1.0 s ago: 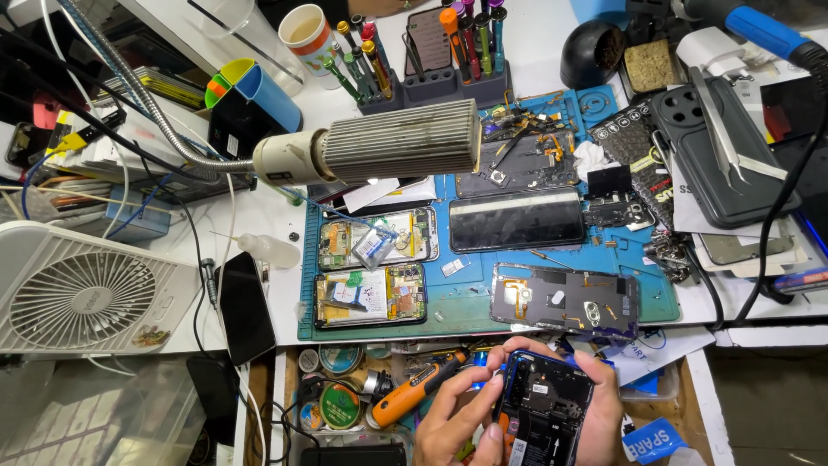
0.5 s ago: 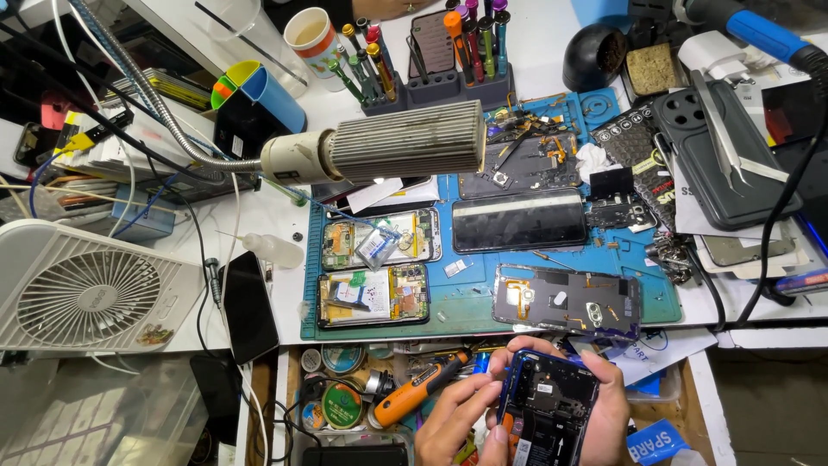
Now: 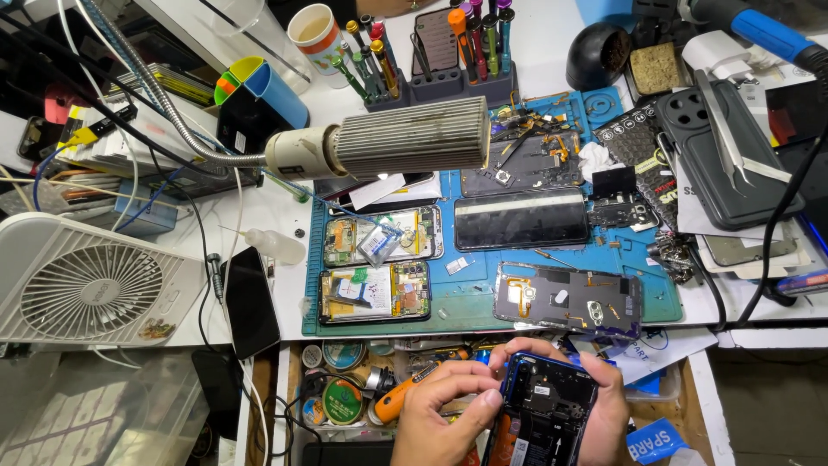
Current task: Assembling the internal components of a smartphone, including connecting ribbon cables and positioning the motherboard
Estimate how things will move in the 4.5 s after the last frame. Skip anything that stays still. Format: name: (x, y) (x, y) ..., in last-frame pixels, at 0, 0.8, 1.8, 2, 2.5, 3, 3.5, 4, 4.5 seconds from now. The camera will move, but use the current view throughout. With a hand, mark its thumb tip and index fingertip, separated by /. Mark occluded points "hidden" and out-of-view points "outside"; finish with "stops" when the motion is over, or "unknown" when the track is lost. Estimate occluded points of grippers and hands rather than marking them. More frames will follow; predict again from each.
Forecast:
blue smartphone with exposed internals: (542, 417) (547, 409) (545, 405) (543, 408) (543, 414) (563, 408) (571, 417) (565, 422) (563, 420)
left hand: (495, 393)/(499, 389) (496, 402)/(504, 378) (473, 405)/(481, 391) (489, 398)/(491, 384) (489, 371)/(487, 362) (412, 385)/(415, 363) (451, 382)/(443, 360) stops
right hand: (587, 356)/(512, 350) (590, 348)/(520, 342) (594, 346)/(524, 334) (592, 350)/(519, 337) (602, 358)/(526, 340) (628, 338)/(552, 322) (648, 336)/(564, 323) (624, 344)/(550, 332) (620, 341)/(550, 331)

